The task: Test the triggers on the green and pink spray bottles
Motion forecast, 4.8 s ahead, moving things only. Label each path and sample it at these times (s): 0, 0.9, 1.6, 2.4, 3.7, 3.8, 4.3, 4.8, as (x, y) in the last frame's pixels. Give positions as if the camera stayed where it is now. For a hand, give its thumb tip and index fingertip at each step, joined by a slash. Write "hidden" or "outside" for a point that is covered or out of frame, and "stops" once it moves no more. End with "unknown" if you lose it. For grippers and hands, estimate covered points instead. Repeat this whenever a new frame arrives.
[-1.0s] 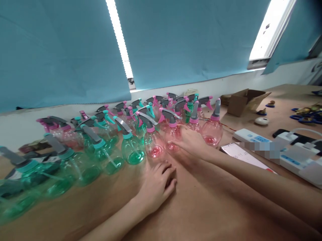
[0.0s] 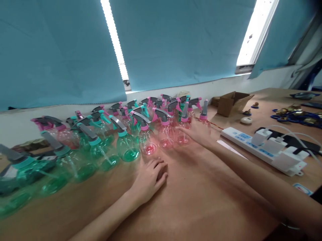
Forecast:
pink spray bottle: (184, 129) (152, 187) (142, 182) (132, 178) (134, 176) (133, 176) (135, 176) (136, 175)
left hand: (165, 174)/(168, 167) (167, 208)/(158, 166) (139, 224)/(140, 189) (138, 215)/(142, 187) (137, 210)/(142, 186) stops
right hand: (178, 127)/(188, 121) (154, 195)/(143, 170) unknown

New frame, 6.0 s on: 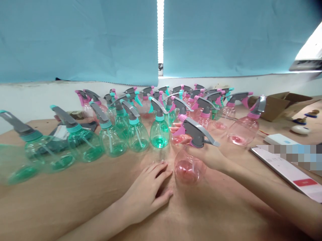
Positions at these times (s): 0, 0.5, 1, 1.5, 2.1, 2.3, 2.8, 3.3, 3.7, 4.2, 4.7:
right hand: (186, 146)/(183, 144) (185, 146)/(185, 145) (186, 147)/(186, 146) (185, 146)/(180, 142) (188, 148)/(185, 147) (188, 150)/(185, 150) (185, 147)/(181, 146) (186, 148)/(183, 146) (186, 149)/(183, 148) (186, 149)/(183, 149) (189, 152)/(182, 149)

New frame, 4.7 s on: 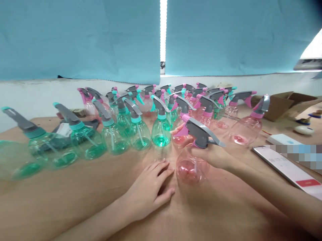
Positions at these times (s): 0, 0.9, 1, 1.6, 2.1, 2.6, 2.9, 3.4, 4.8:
pink spray bottle: (195, 158) (196, 158) (195, 158) (196, 158) (196, 158) (197, 158) (199, 159) (197, 158) (239, 155)
left hand: (173, 191)/(175, 171) (173, 191)/(175, 170) (173, 191)/(175, 170) (173, 190)/(175, 169) (174, 190)/(177, 170) (174, 190)/(176, 169) (173, 190)/(175, 169) (173, 190)/(176, 170) (180, 182)/(182, 169)
right hand: (191, 150)/(184, 147) (189, 147)/(180, 144) (188, 146)/(177, 140) (189, 147)/(179, 137) (188, 147)/(178, 140) (189, 148)/(188, 148) (190, 149)/(191, 148) (188, 148)/(178, 144) (224, 156)/(226, 145)

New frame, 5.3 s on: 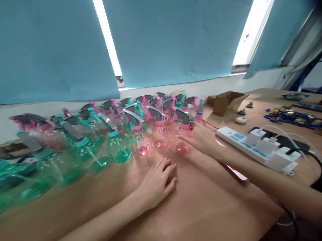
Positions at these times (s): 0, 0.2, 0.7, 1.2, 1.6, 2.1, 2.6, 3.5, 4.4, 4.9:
pink spray bottle: (184, 135) (181, 132) (178, 129) stops
pink spray bottle: (198, 120) (198, 120) (198, 120) (198, 120) (197, 124) (200, 122) (168, 166) (126, 194) (134, 182) (135, 180)
left hand: (173, 179)/(176, 169) (175, 175)/(178, 165) (176, 174)/(178, 163) (175, 173)/(178, 163) (175, 172)/(178, 163) (174, 173)/(179, 165) (171, 185)/(162, 152) (124, 234)/(123, 186) (124, 224)/(127, 191) (122, 219)/(127, 192)
right hand: (179, 134)/(185, 128) (176, 131)/(182, 123) (174, 126)/(180, 119) (186, 129)/(188, 124) (197, 117)/(203, 114) (200, 111)/(203, 111) (168, 160)/(162, 153) (112, 191)/(97, 177) (126, 176)/(128, 167) (119, 172)/(111, 157)

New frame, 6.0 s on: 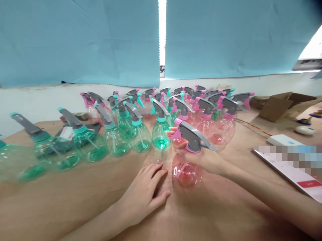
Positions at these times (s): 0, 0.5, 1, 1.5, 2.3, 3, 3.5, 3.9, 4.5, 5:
right hand: (180, 153)/(167, 134) (181, 154)/(167, 131) (184, 153)/(179, 150) (187, 154)/(178, 145) (182, 151)/(174, 142) (181, 152)/(170, 135) (181, 150)/(173, 141) (183, 151)/(171, 137) (188, 155)/(182, 149) (182, 154)/(169, 131)

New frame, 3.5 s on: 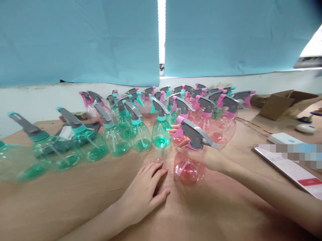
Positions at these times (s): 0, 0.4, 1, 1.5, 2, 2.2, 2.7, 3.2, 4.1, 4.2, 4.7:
right hand: (181, 148)/(173, 140) (183, 150)/(171, 136) (189, 153)/(182, 148) (182, 153)/(169, 130) (180, 152)/(170, 125) (179, 152)/(170, 127) (181, 154)/(169, 131) (180, 153)/(170, 134) (186, 152)/(182, 148) (185, 152)/(177, 143) (181, 150)/(171, 134)

